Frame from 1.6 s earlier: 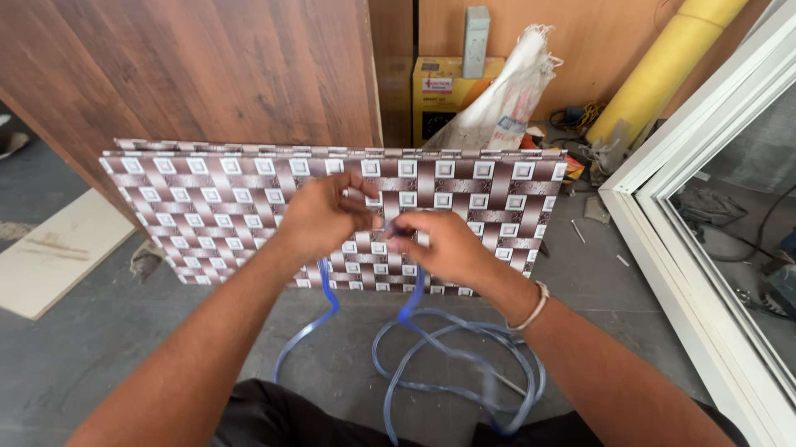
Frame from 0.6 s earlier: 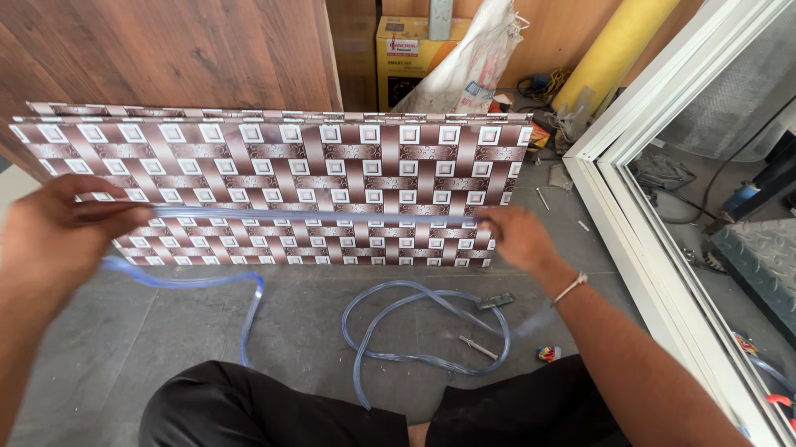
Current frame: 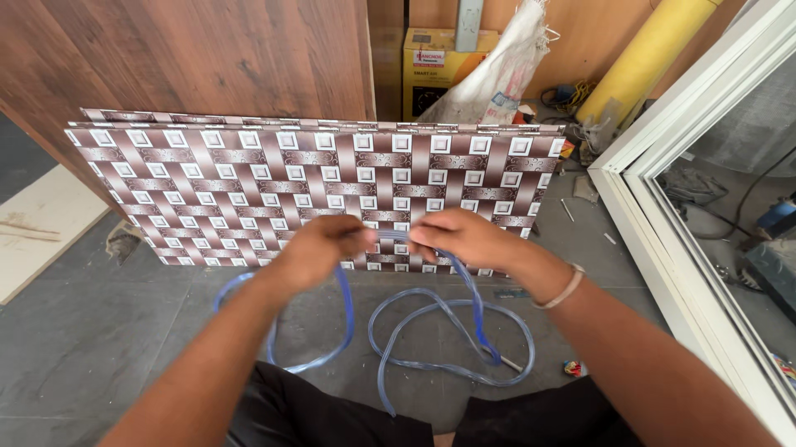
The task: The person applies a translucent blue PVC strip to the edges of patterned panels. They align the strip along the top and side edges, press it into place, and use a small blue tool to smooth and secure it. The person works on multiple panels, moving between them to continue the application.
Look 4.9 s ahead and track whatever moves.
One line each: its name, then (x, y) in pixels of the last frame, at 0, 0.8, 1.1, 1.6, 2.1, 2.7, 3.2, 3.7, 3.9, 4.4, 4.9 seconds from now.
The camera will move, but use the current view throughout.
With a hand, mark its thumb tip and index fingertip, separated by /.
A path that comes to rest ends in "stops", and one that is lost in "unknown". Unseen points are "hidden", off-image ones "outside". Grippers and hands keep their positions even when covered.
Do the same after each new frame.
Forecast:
translucent blue PVC strip: (393, 235) (372, 223) (345, 261) (293, 210) (333, 231) (406, 224) (358, 218) (315, 248) (379, 286) (315, 274) (334, 296)
left hand: (363, 236)/(363, 235) (202, 236)/(202, 238) (157, 236)/(166, 239) (153, 180)/(167, 186) (154, 304)/(160, 295) (325, 241)/(329, 231) (160, 260)/(160, 241) (111, 317)/(107, 309) (245, 286)/(246, 274) (140, 297)/(139, 285) (163, 310)/(151, 288)
right hand: (415, 231)/(417, 248) (538, 229)/(541, 220) (509, 213)/(509, 210) (412, 247)/(408, 232) (562, 204)/(556, 186) (485, 225)/(492, 213) (578, 186)/(590, 183) (601, 190)/(608, 176) (469, 262)/(463, 214) (508, 264)/(502, 275) (648, 230)/(640, 233)

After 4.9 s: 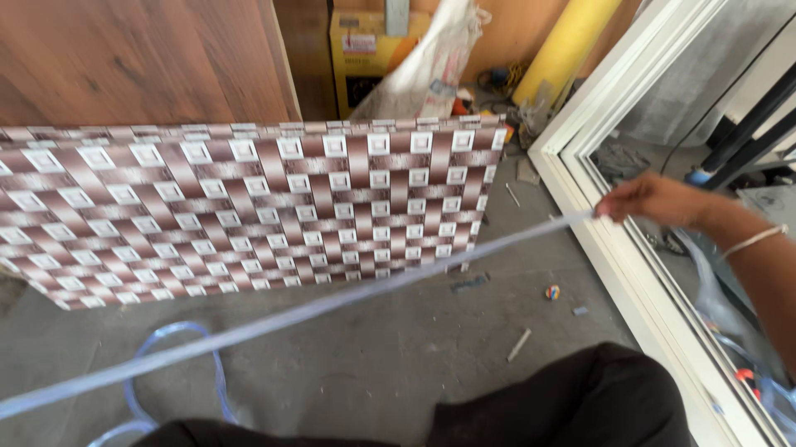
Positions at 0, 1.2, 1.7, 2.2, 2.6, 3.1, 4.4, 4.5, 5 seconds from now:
translucent blue PVC strip: (286, 319) (229, 383) (218, 383) (215, 419) (155, 375) (205, 369) (138, 393) (133, 389) (255, 392)
brown and white patterned panel: (249, 221) (249, 221) (249, 221) (249, 221) (249, 221) (249, 221) (147, 235) (153, 237) (157, 242)
left hand: (73, 362)/(54, 336) (280, 438)/(282, 418) (269, 438)/(278, 412) (161, 338)/(144, 309) (293, 282)/(291, 259) (329, 311)/(335, 308) (277, 334)/(264, 322) (271, 332)/(259, 321) (265, 328)/(252, 320)
right hand: (598, 214)/(591, 217) (420, 281)/(418, 295) (397, 293)/(397, 307) (395, 307)/(400, 296) (328, 283)/(328, 271) (363, 268)/(351, 269) (327, 182)/(308, 143) (325, 180)/(310, 142) (328, 170)/(315, 145)

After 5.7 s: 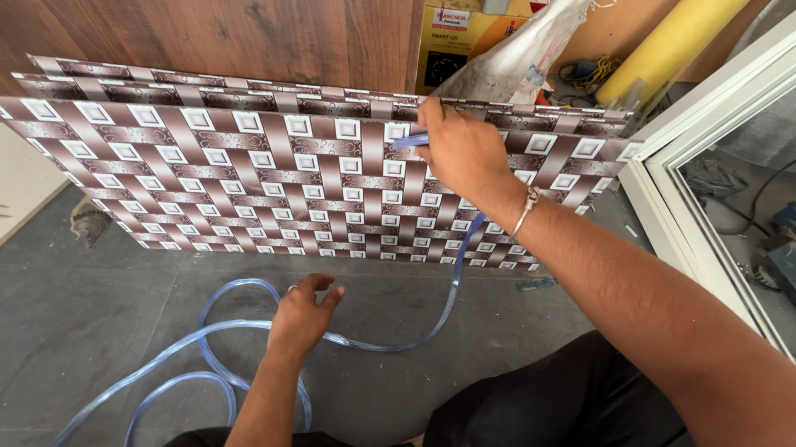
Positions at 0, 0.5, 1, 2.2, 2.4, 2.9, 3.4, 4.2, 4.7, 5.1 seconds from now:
translucent blue PVC strip: (361, 345) (374, 347) (338, 353) (268, 359) (264, 362) (241, 339) (246, 343) (238, 171) (252, 164) (293, 172)
brown and white patterned panel: (330, 196) (364, 232) (394, 243) (373, 248) (368, 251) (325, 223) (305, 228) (369, 249) (408, 258) (442, 276)
left hand: (340, 291)/(328, 280) (339, 290)/(327, 280) (262, 261)/(236, 244) (148, 173)/(190, 166) (145, 173)/(188, 161) (135, 161)/(189, 161) (167, 157)/(203, 172) (205, 193)/(174, 140) (243, 208)/(219, 143) (226, 206)/(216, 190)
right hand: (415, 150)/(430, 122) (466, 184)/(467, 169) (539, 192)/(524, 166) (177, 151)/(207, 162) (174, 157)/(188, 155) (162, 165)/(169, 151) (167, 171)/(169, 160) (277, 173)/(278, 161) (277, 158)/(280, 150) (344, 173)/(347, 156)

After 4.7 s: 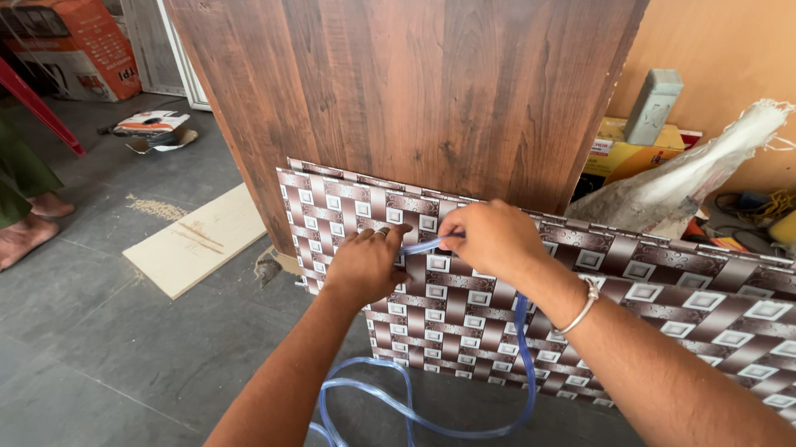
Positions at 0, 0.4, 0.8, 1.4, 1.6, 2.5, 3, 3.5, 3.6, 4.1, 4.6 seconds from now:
translucent blue PVC strip: (423, 247) (450, 258) (460, 256) (504, 270) (529, 269) (558, 276) (557, 273) (518, 262) (528, 265) (550, 279) (592, 259)
brown and white patterned panel: (572, 348) (587, 357) (580, 357) (609, 364) (606, 357) (618, 362) (602, 356) (546, 335) (542, 336) (529, 333) (552, 336)
left hand: (405, 278)/(400, 228) (391, 274)/(385, 260) (425, 284)/(416, 255) (442, 286)/(419, 263) (467, 296)/(454, 258) (506, 294)/(495, 251) (484, 292)/(480, 262) (421, 277)/(414, 244) (439, 281)/(429, 244) (437, 273)/(436, 236) (491, 283)/(481, 240)
right hand: (446, 247)/(447, 241) (495, 267)/(498, 253) (496, 268)/(498, 257) (587, 283)/(588, 267) (580, 284)/(582, 270) (609, 289)/(616, 274) (636, 294)/(634, 282) (605, 284)/(606, 271) (604, 283)/(605, 270) (690, 306)/(683, 311) (706, 271)/(707, 261)

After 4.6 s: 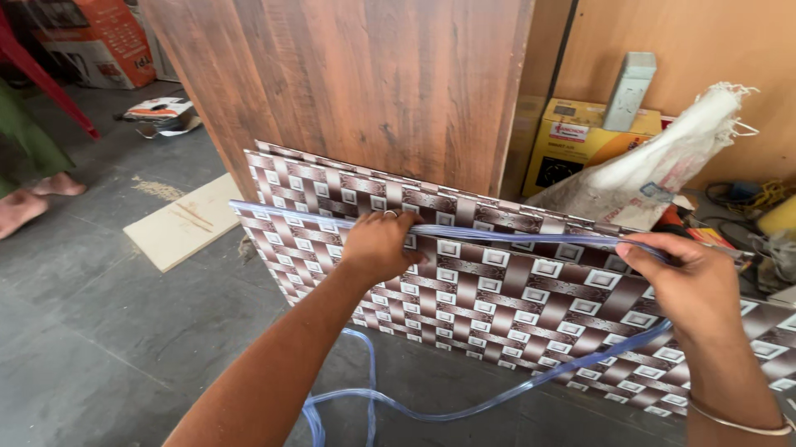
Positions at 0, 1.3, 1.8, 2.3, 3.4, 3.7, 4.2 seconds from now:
translucent blue PVC strip: (516, 237) (545, 248) (529, 253) (496, 242) (552, 248) (540, 254) (493, 248)
brown and white patterned panel: (473, 310) (470, 310) (465, 304) (407, 292) (409, 298) (389, 293) (365, 275)
left hand: (421, 259)/(414, 218) (464, 271)/(457, 234) (437, 261)/(433, 233) (388, 247)/(382, 212) (450, 263)/(446, 218) (424, 254)/(424, 228) (413, 257)/(410, 205)
right hand: (623, 250)/(628, 241) (647, 258)/(654, 250) (632, 282)/(641, 279) (608, 274)/(620, 260) (676, 262)/(694, 260) (654, 286)/(667, 276) (575, 272)/(589, 259)

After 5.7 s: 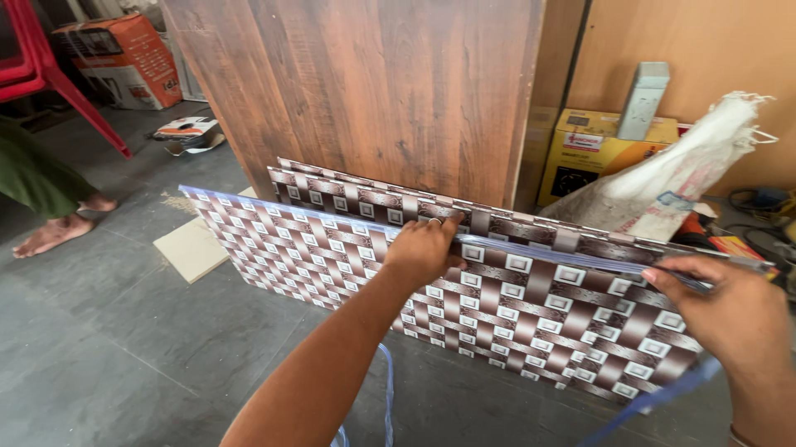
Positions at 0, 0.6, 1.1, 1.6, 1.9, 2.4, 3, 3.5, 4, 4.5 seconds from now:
translucent blue PVC strip: (547, 257) (549, 252) (566, 256) (567, 247) (586, 255) (605, 257) (618, 260) (622, 261) (609, 385) (633, 338)
brown and white patterned panel: (392, 292) (375, 276) (383, 285) (376, 269) (383, 265) (376, 269) (389, 268) (383, 275) (386, 269) (427, 277)
left hand: (464, 266)/(455, 211) (453, 267)/(449, 229) (490, 277)/(487, 234) (493, 267)/(482, 245) (524, 273)/(523, 231) (556, 287)/(547, 245) (587, 287)/(574, 257) (588, 293)/(586, 251) (585, 283)/(573, 249) (622, 287)/(622, 247)
right hand: (649, 272)/(670, 262) (652, 267)/(666, 254) (661, 266)/(668, 249) (662, 271)/(668, 252) (664, 269)/(669, 250) (661, 270)/(661, 256) (668, 269)/(667, 253) (678, 266)/(676, 252) (668, 285)/(658, 276) outside

